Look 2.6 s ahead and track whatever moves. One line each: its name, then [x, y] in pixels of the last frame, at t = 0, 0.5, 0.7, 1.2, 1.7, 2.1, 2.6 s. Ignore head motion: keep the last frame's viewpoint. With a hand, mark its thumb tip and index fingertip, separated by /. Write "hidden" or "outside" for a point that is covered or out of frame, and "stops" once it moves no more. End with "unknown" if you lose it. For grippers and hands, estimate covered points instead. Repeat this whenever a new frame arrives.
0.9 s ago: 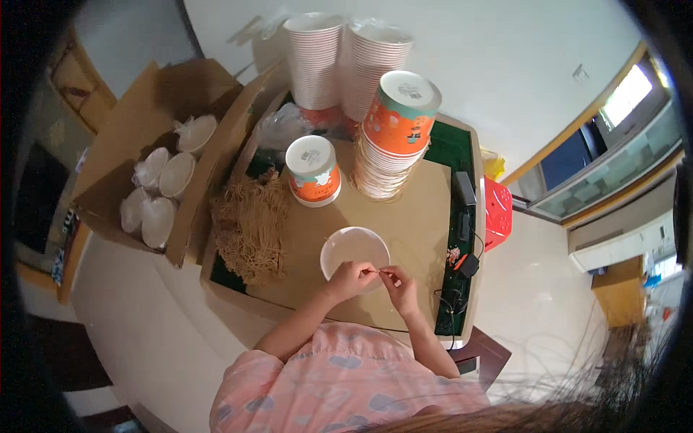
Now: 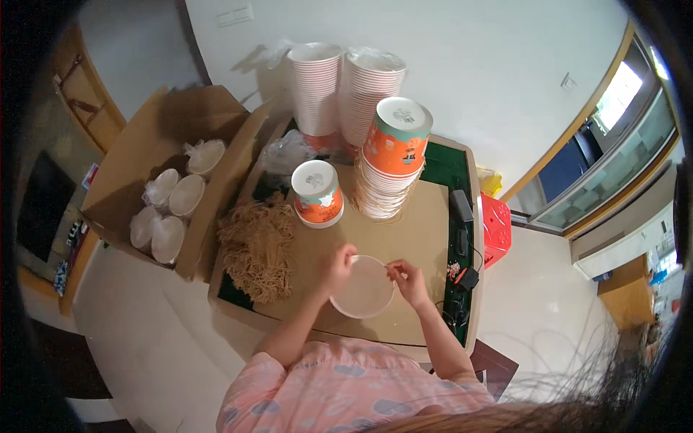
orange Halloween paper bucket: [362, 286] [374, 290] [414, 181] [401, 127] [394, 141] [395, 142] [402, 137]
left hand: [352, 256]/[353, 253] [345, 271]/[343, 276] [359, 170]/[356, 164] [375, 133]/[367, 102] [396, 121]/[396, 114] [396, 120]/[398, 113] [338, 235]/[340, 223]
right hand: [391, 270]/[387, 269] [400, 274]/[397, 276] [466, 185]/[458, 172] [457, 139]/[453, 125] [411, 117]/[405, 111] [411, 116]/[405, 110] [397, 232]/[394, 227]

